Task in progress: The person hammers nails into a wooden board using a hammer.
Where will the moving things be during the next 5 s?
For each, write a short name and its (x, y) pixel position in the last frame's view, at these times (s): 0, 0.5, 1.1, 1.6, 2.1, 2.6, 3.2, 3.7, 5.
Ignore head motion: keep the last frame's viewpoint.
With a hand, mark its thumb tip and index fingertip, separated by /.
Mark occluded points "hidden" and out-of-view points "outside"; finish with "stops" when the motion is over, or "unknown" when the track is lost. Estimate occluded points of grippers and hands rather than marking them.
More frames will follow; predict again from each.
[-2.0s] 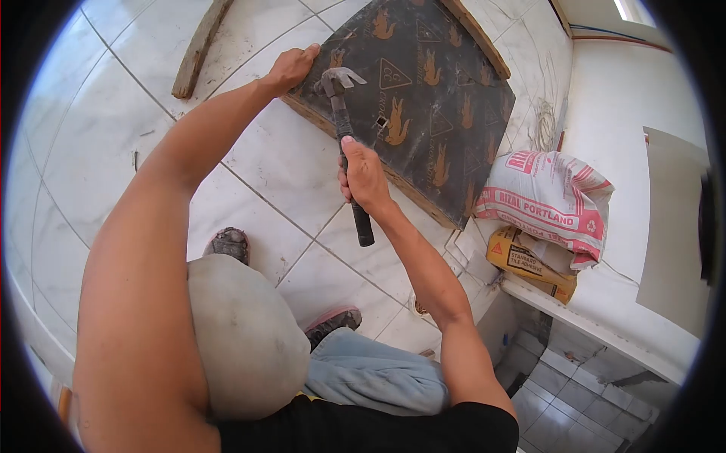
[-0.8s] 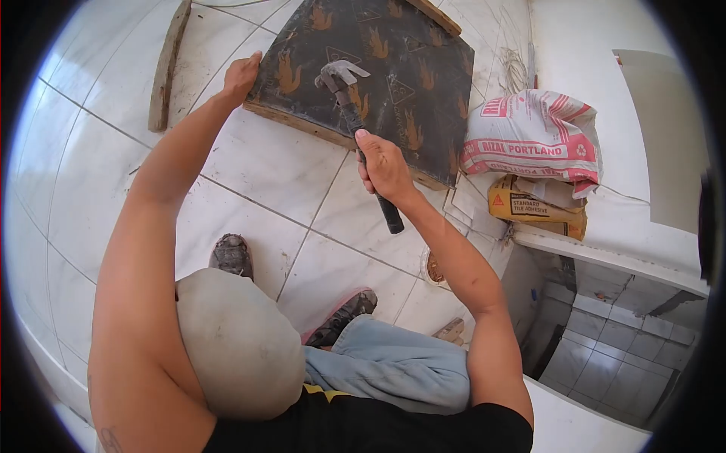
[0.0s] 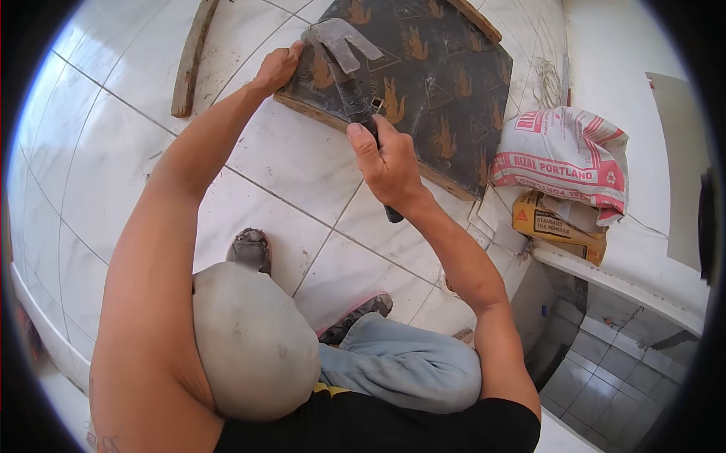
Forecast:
claw hammer with black handle: (361, 111) (344, 129) (428, 191) (419, 196) (464, 182) (484, 180) (541, 203) (387, 167) (446, 215)
left hand: (302, 45)/(294, 64) (300, 41)/(299, 59) (363, 75)/(367, 78) (383, 114)/(375, 110) (369, 116)/(366, 111) (359, 100)/(364, 98) (335, 77)/(347, 72) (336, 76)/(346, 70) (444, 145)/(438, 135)
right hand: (345, 130)/(356, 151) (335, 135)/(353, 151) (422, 195)/(419, 213) (413, 205)/(409, 219) (456, 192)/(439, 212) (480, 198)/(457, 216) (494, 216)/(458, 210) (388, 180)/(392, 200) (448, 219)/(433, 242)

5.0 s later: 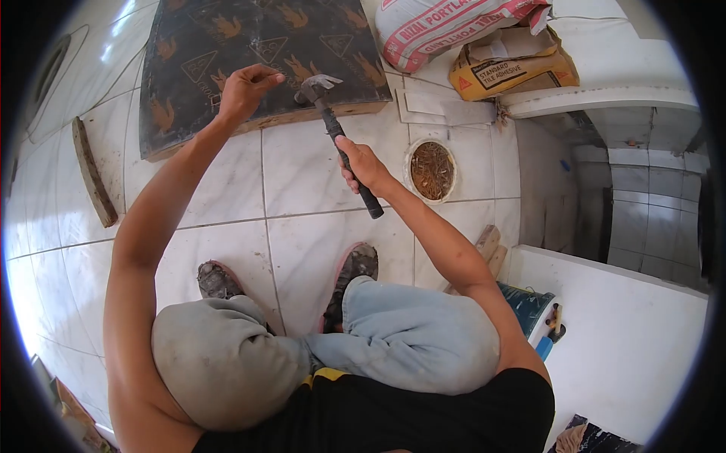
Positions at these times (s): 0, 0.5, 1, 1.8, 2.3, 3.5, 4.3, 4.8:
claw hammer with black handle: (337, 134) (339, 133) (325, 135) (326, 133) (329, 122) (326, 211) (332, 219) (332, 219)
left hand: (283, 78)/(278, 75) (282, 94)/(285, 90) (285, 100)/(284, 97) (232, 92)/(245, 70) (233, 95)/(245, 73) (231, 118)/(254, 92) (344, 154)/(348, 150) (357, 137)/(356, 131)
right hand: (340, 137)/(347, 168) (342, 136)/(345, 165) (328, 135)/(340, 166) (325, 141)/(330, 170) (328, 131)/(335, 163) (339, 231)/(345, 232) (437, 174)/(435, 175) (337, 218)/(348, 199)

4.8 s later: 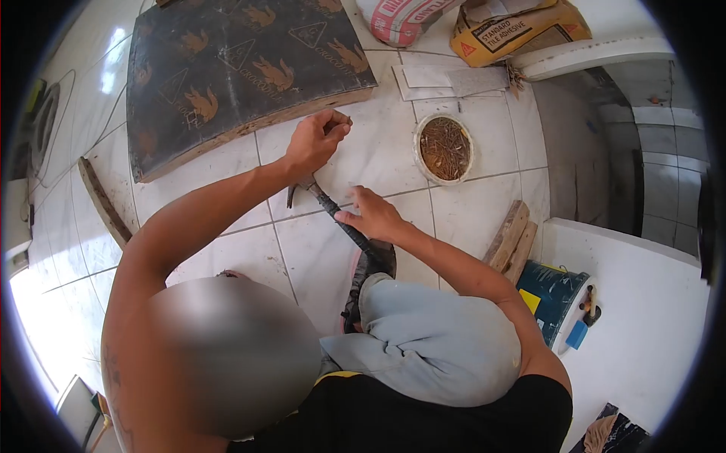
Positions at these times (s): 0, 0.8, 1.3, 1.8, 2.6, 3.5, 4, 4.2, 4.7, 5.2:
claw hammer with black handle: (338, 213) (381, 100) (414, 102) (361, 120) (363, 107) (333, 208) (334, 211) stops
dark plywood board with orange logos and wooden battens: (233, 68) (233, 68) (233, 68) (233, 68) (233, 68) (233, 68) (233, 68) (233, 68) (233, 68) (252, 49)
left hand: (346, 127)/(345, 121) (319, 81)/(321, 79) (278, 80)/(296, 63) (275, 83)/(294, 61) (275, 85)/(291, 61) (155, 111)/(137, 104) (142, 131)/(148, 137) (155, 134)/(162, 137) (141, 130)/(145, 139) (138, 130)/(144, 137)
right hand: (342, 215)/(353, 192) (369, 115)/(373, 137) (399, 124)/(385, 145) (360, 127)/(368, 152) (361, 118)/(368, 144) (344, 228)/(356, 219) (341, 236)/(350, 227) (340, 232)/(348, 223) (345, 217)/(354, 208) (374, 74)/(382, 82)

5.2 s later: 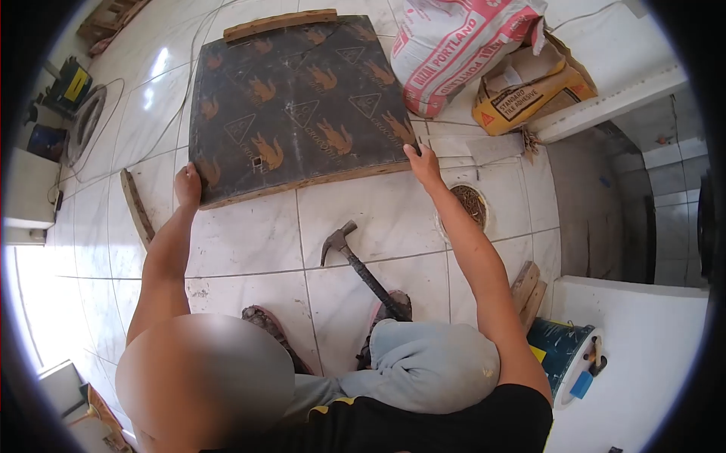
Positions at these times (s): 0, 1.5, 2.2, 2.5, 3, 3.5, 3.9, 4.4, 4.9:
claw hammer with black handle: (361, 270) (361, 270) (359, 265) (361, 249) (334, 260) hidden hidden hidden hidden
left hand: (189, 162)/(193, 169) (263, 191)/(258, 172) (260, 204)/(262, 174) (261, 202)/(263, 174) (138, 383)/(160, 364) unknown
right hand: (404, 145)/(410, 152) (409, 162)/(409, 163) (363, 295)/(369, 275) (377, 266)/(373, 245) (451, 265)/(457, 259) unknown

